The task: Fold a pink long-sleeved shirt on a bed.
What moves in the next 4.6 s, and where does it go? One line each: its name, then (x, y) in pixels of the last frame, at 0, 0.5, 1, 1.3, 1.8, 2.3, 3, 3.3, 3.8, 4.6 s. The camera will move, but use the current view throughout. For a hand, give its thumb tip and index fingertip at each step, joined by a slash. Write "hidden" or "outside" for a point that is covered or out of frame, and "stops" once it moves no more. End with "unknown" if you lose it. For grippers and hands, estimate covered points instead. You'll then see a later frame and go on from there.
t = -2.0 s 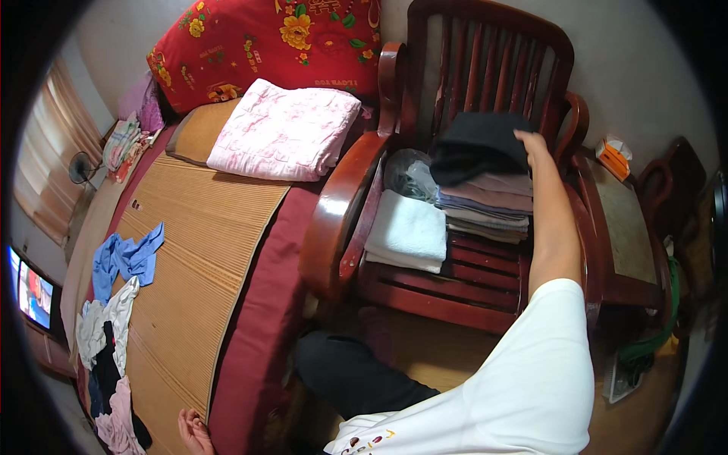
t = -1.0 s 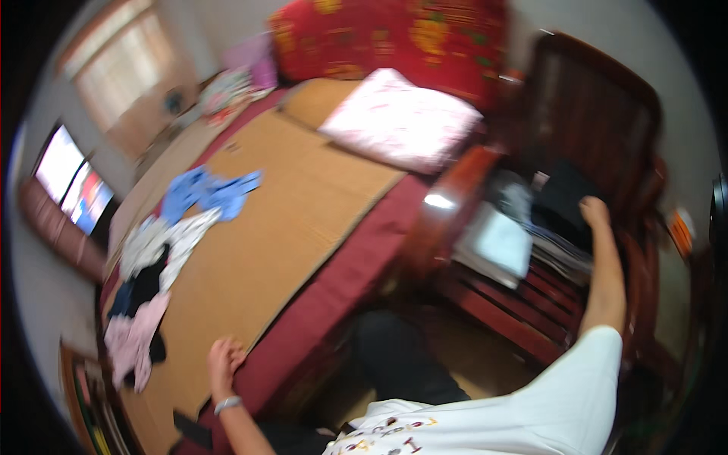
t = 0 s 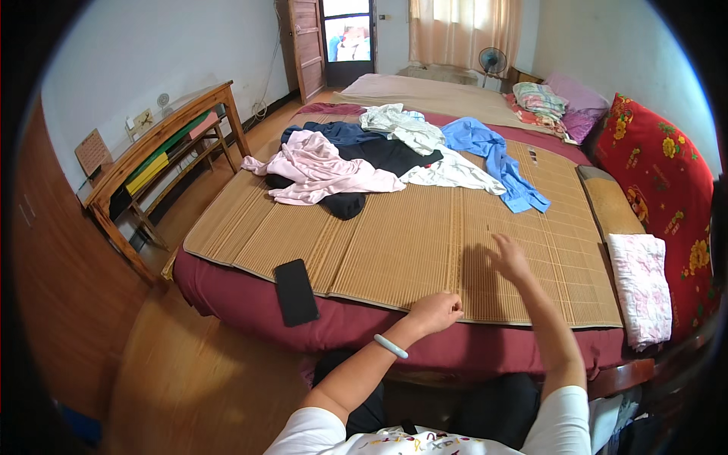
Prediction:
pink long-sleeved shirt: (321, 169) (321, 169) (321, 169) (321, 169) (321, 169) (318, 169) (325, 173) (328, 175) (345, 184) (471, 249)
left hand: (460, 312)/(455, 308) (456, 327)/(455, 313) (454, 325)/(454, 312) (453, 329)/(453, 321) (460, 330)/(462, 321) (467, 332)/(473, 323) (476, 326)/(478, 316) (482, 326)/(487, 315) (503, 333)/(504, 321) (488, 316)/(484, 313)
right hand: (489, 251)/(496, 235) (468, 260)/(476, 244) (405, 229)/(407, 220) (370, 201)/(370, 189) (367, 206)/(368, 204) (339, 202)/(356, 179) (368, 216)/(372, 206) (360, 216)/(363, 207) (403, 237)/(404, 235) (574, 346)/(581, 344)

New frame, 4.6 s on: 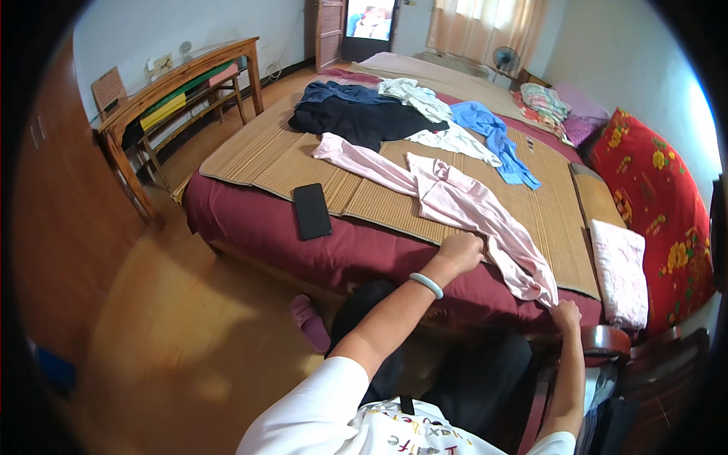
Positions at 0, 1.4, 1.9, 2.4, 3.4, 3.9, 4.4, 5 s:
pink long-sleeved shirt: (466, 205) (488, 223) (461, 251) (442, 268) (448, 285) (438, 308) (451, 322) (480, 322)
left hand: (480, 256)/(476, 253) (408, 316)/(413, 331) (420, 336)/(424, 339) (420, 391)/(423, 392) (438, 269)/(431, 269) (388, 381)/(382, 380) (455, 290)/(457, 268) (473, 244)/(471, 236)
right hand: (554, 308)/(560, 309) (409, 364)/(406, 366) (394, 388)/(389, 388) (475, 331)/(465, 325) (485, 344)/(480, 338) (503, 338)/(499, 332) (505, 345)/(503, 337) (551, 349)/(550, 341)

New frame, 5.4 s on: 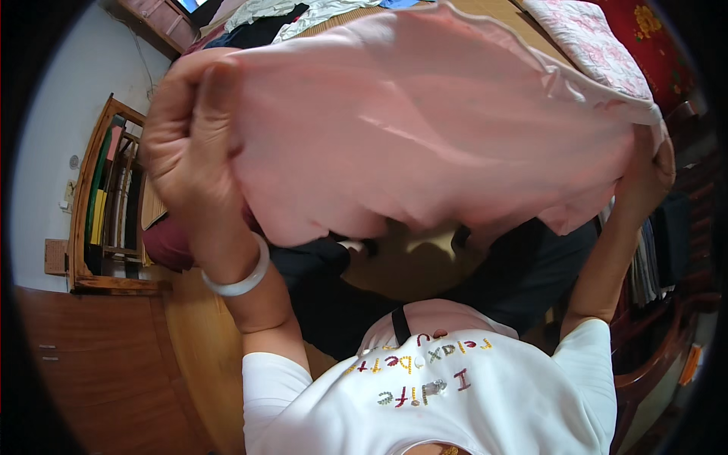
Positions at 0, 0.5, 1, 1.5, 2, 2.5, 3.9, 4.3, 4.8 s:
pink long-sleeved shirt: (415, 136) (390, 123) (378, 80) (385, 117) (378, 114) (381, 110) (385, 120) (385, 123) (388, 129)
left hand: (224, 64)/(240, 62) (139, 74)/(157, 70) (264, 3)/(256, 9) (306, 73)/(300, 77) (306, 70)/(301, 73) (304, 76)/(303, 73) (330, 62)/(371, 57) (340, 87)/(351, 75) (352, 83)/(356, 87)
right hand: (641, 118)/(641, 108) (622, 50)/(623, 41) outside (422, 41)/(432, 42) (422, 38)/(432, 41) (429, 31)/(434, 33) (364, 77)/(373, 59) (380, 74)/(370, 56) (387, 84)/(384, 82)

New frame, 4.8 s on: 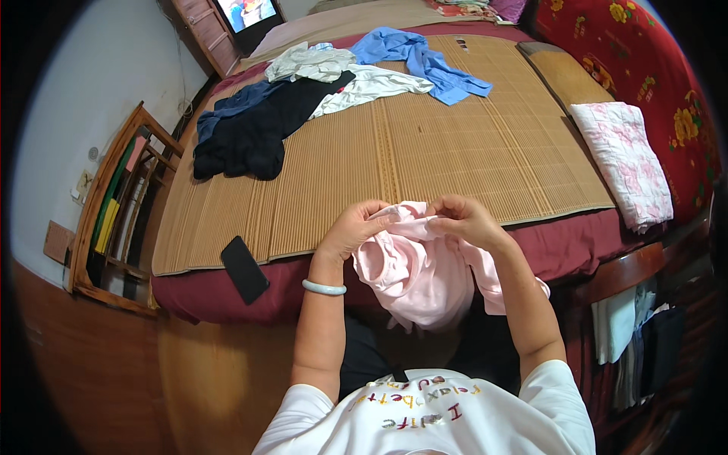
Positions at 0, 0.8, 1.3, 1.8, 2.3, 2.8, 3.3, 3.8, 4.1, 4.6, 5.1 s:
pink long-sleeved shirt: (423, 273) (425, 275) (424, 258) (426, 260) (426, 260) (427, 261) (425, 260) (423, 257) (420, 263) (423, 268) (422, 280)
left hand: (396, 217)/(398, 215) (404, 219)/(409, 217) (363, 213)/(370, 192) (402, 230)/(388, 217) (386, 219)/(377, 206) (406, 249)/(393, 239) (401, 215)/(401, 202) (387, 204)/(372, 193) (379, 204)/(370, 193) (389, 215)/(377, 185) (404, 238)/(399, 227)
right hand: (431, 224)/(429, 219) (415, 220)/(416, 206) (439, 193)/(445, 190) (444, 191)/(447, 184) (446, 188)/(448, 183) (447, 186)/(449, 182) (442, 193)/(444, 188) (438, 193)/(450, 189) (428, 214)/(430, 190) (420, 216)/(432, 216) (416, 246)/(429, 229)

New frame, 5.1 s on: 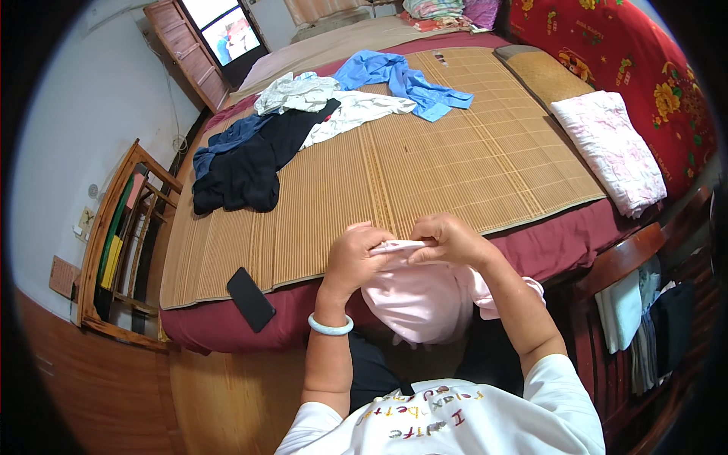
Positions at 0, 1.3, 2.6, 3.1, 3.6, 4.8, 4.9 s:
pink long-sleeved shirt: (419, 293) (402, 152) (377, 259) (381, 263) stops
left hand: (398, 255)/(392, 246) (215, 55)/(217, 63) (291, 229)/(295, 229) (292, 230)/(295, 231) stops
right hand: (410, 263)/(421, 244) (586, 114)/(585, 98) (521, 173)/(523, 167) (536, 248)/(535, 250) (507, 199)/(510, 187) (512, 193)/(497, 176) (508, 189)/(495, 178)

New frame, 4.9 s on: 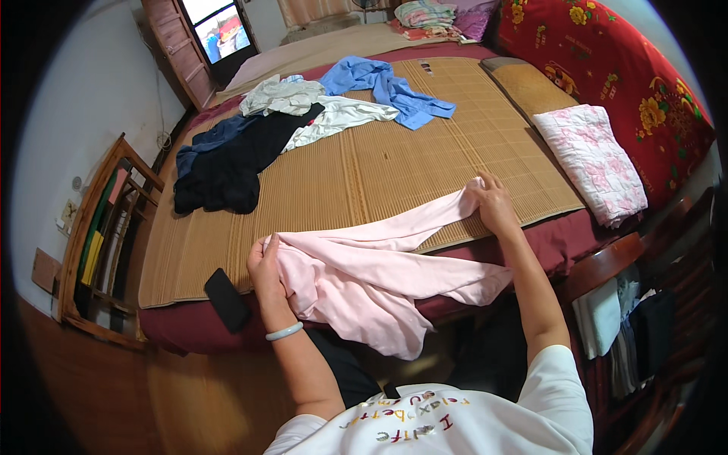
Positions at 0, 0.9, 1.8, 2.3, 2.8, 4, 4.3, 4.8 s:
pink long-sleeved shirt: (356, 271) (363, 267) (364, 269) (359, 267) (366, 267) (369, 261) (367, 262) (359, 261)
left hand: (273, 235)/(276, 237) (295, 233)/(294, 234) (287, 229)/(284, 234) (288, 228)/(286, 234) (289, 234)/(287, 239) (287, 244)/(284, 247) (287, 243)/(283, 248) (287, 239)/(282, 242)
right hand: (485, 199)/(473, 187) (512, 168)/(518, 182) (499, 225)/(499, 224) (509, 208)/(511, 205) (520, 237)/(515, 232) (489, 184)/(491, 189) (476, 187)/(486, 186) (485, 171)/(488, 171)

